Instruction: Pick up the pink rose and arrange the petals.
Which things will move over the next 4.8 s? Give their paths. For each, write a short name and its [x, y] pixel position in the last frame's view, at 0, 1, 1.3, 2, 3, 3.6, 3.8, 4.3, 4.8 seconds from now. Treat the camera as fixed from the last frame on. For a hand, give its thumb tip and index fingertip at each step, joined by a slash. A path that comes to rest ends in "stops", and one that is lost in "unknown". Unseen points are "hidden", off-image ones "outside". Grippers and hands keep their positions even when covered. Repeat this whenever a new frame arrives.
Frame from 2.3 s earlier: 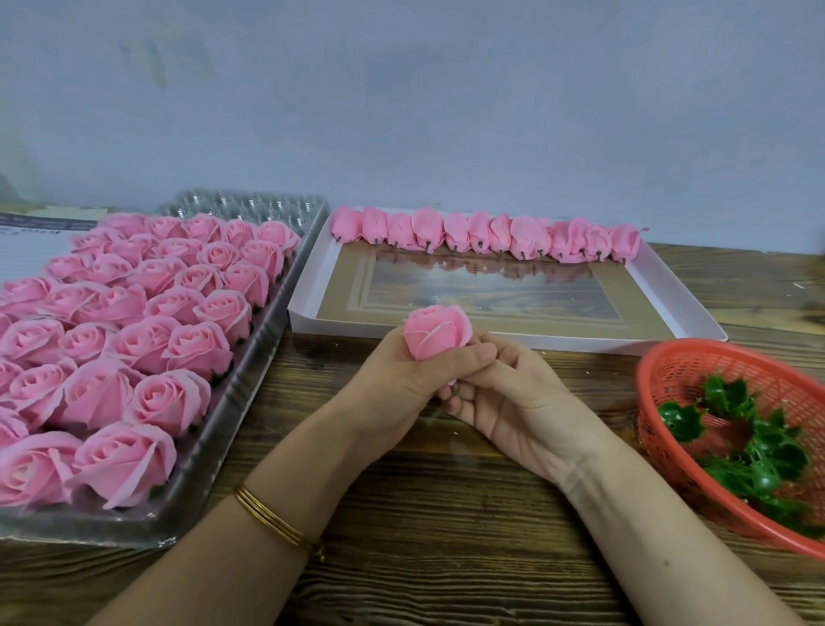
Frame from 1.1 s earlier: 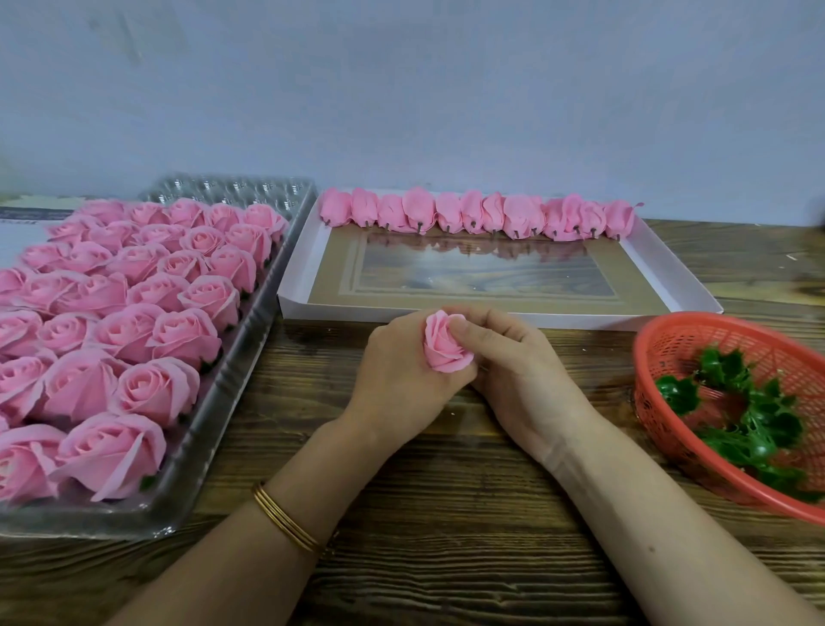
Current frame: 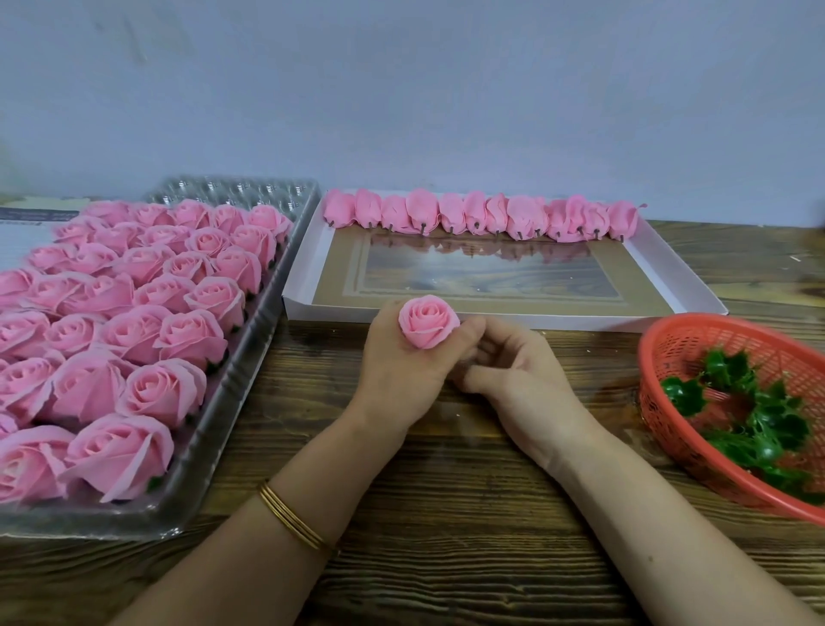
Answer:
pink rose head: [428, 323] [431, 325] [434, 324] [433, 325] [432, 326] [436, 330] [433, 330] [438, 337] [450, 349]
left hand: [475, 327]/[455, 335] [489, 334]/[480, 343] [491, 324]/[484, 341] [499, 341]/[490, 347] [496, 346]/[478, 353] [491, 353]/[489, 346] [491, 353]/[485, 355] [482, 350]/[476, 357] [492, 360]/[482, 342]
right hand: [450, 385]/[439, 347] [426, 381]/[423, 334] [430, 380]/[433, 355] [425, 382]/[423, 345] [426, 385]/[427, 357] [432, 384]/[422, 356] [433, 386]/[424, 363] [459, 326]/[456, 322] [448, 333]/[447, 331]

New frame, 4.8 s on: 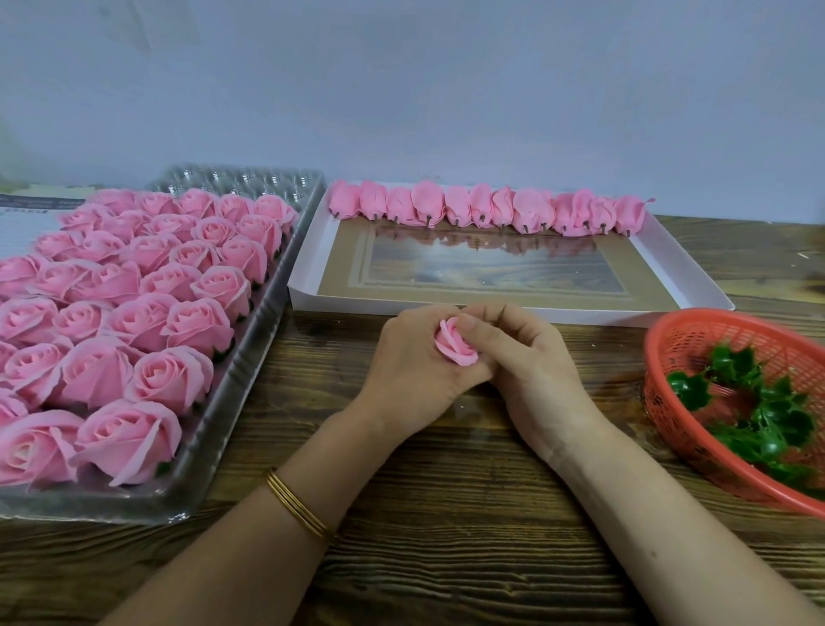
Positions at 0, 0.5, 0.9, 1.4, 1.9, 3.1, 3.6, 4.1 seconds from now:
pink rose head: [455, 341] [454, 345] [454, 347] [424, 314] [424, 313] [434, 311] stops
left hand: [497, 352]/[487, 334] [495, 356]/[489, 339] [497, 354]/[493, 341] [481, 323]/[473, 325] [483, 311]/[466, 318] [491, 310]/[495, 319] [491, 303]/[480, 333] [490, 317]/[489, 331]
right hand: [455, 325]/[452, 322] [452, 336]/[455, 323] [455, 339]/[451, 326] [490, 321]/[459, 319] [427, 367]/[431, 334] [430, 369]/[427, 319] [439, 366]/[430, 355] [436, 371]/[433, 328]

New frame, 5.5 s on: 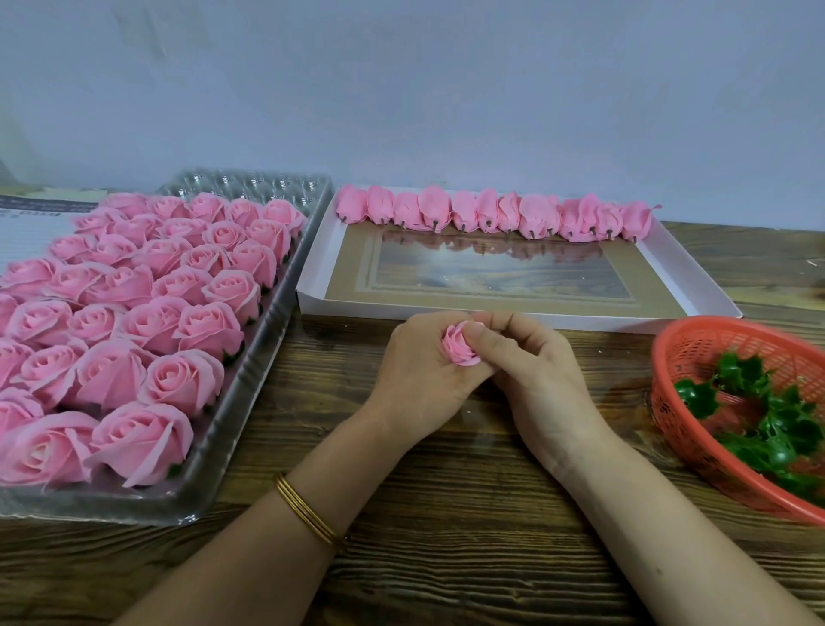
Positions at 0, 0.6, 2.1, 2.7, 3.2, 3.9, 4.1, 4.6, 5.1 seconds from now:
pink rose head: [460, 343] [459, 345] [448, 321] [450, 321] [440, 317] [440, 314] [433, 313] [440, 315] [442, 320]
left hand: [502, 347]/[503, 342] [509, 347]/[505, 343] [501, 324]/[503, 334] [508, 333]/[498, 357] [494, 319]/[496, 320] [503, 317]/[503, 327] [485, 311]/[492, 315] [499, 324]/[499, 342] [487, 322]/[475, 347]
right hand: [464, 335]/[458, 327] [461, 331]/[457, 334] [443, 380]/[437, 356] [441, 377]/[437, 322] [431, 376]/[439, 312] [435, 375]/[432, 342] [437, 372]/[443, 338] [442, 369]/[442, 361] [491, 318]/[473, 316]

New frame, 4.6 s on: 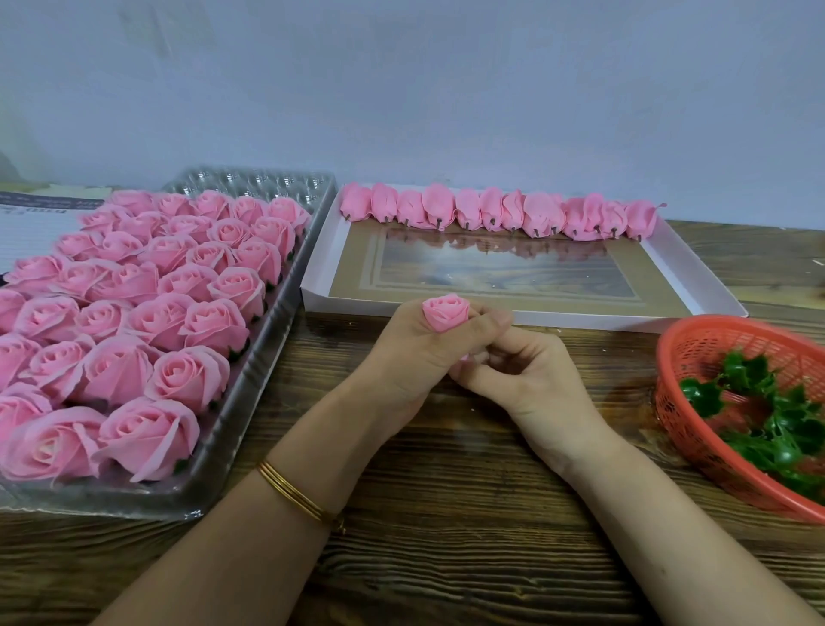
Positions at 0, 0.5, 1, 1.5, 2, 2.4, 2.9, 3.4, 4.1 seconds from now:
pink rose head: [445, 312] [446, 318] [466, 339] [463, 341] [463, 339] [441, 317] [444, 317] [450, 319] [454, 319]
left hand: [504, 322]/[503, 340] [492, 320]/[480, 345] [507, 345]/[509, 343] [500, 348]/[502, 347] [504, 340]/[507, 343] [481, 312]/[475, 348] [492, 311]/[476, 339] [506, 326]/[491, 354] [508, 325]/[495, 352]
right hand: [446, 367]/[446, 359] [496, 316]/[477, 314] [477, 328]/[464, 307] [474, 335]/[450, 320] [477, 325]/[449, 323] [495, 346]/[471, 324] [435, 372]/[444, 321] [448, 378]/[452, 357] [441, 375]/[446, 317]

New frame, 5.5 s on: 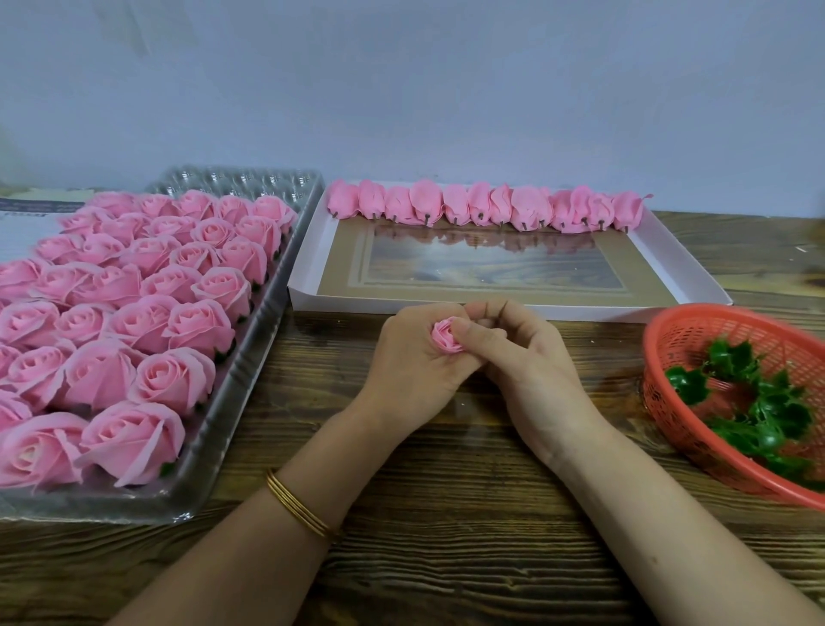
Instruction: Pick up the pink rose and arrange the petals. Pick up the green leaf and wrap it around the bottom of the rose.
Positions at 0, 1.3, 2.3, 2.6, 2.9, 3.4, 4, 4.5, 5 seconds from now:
pink rose head: [449, 336] [442, 325] [431, 320] [430, 319] [430, 319] [430, 319] [427, 316] [402, 302] [410, 314]
green plastic leaf calyx: [687, 386] hidden [675, 377] [676, 376] [682, 375] [701, 359] [630, 287] [497, 345] [467, 344]
left hand: [490, 337]/[477, 350] [484, 313]/[445, 349] [474, 306]/[437, 347] [473, 307]/[438, 347] [472, 307]/[434, 346] [471, 306]/[438, 345] [471, 301]/[436, 344] [445, 275]/[447, 321] [431, 268]/[431, 315]
right hand: [448, 331]/[451, 317] [545, 277]/[544, 282] [667, 396]/[674, 380] [682, 387]/[681, 379] [697, 377]/[671, 372] [723, 355]/[675, 349] [642, 286]/[626, 282] [492, 342]/[466, 331] [461, 344]/[449, 339]

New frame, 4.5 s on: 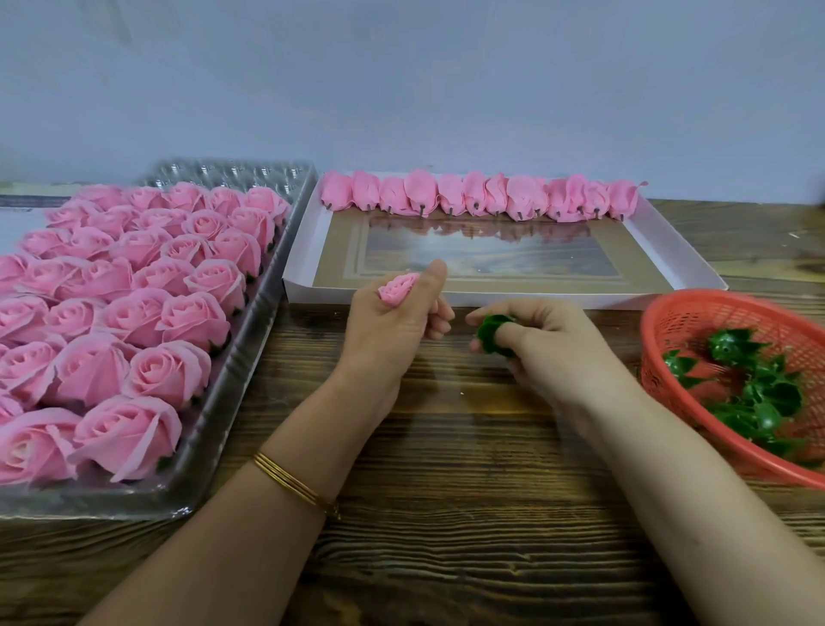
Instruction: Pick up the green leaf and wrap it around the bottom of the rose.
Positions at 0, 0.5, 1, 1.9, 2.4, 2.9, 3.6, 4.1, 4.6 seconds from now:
pink rose head: [400, 292] [408, 303] [412, 305] [415, 306] [418, 305] [424, 306] stops
green plastic leaf calyx: [495, 333] [465, 333] [450, 344] [433, 337] stops
left hand: [442, 264]/[445, 310] [428, 257]/[429, 304] [425, 255]/[427, 304] [434, 252]/[432, 305] [434, 255]/[449, 306] [450, 260]/[485, 295] [451, 259]/[489, 296] [455, 258]/[493, 293] [457, 263]/[492, 302]
right hand: [490, 330]/[464, 320] [459, 333]/[447, 328] [454, 335]/[436, 343] [439, 345]/[418, 326] [435, 349]/[423, 324] [441, 348]/[432, 315] [451, 333]/[429, 313] [452, 335]/[436, 310] [450, 341]/[433, 315]

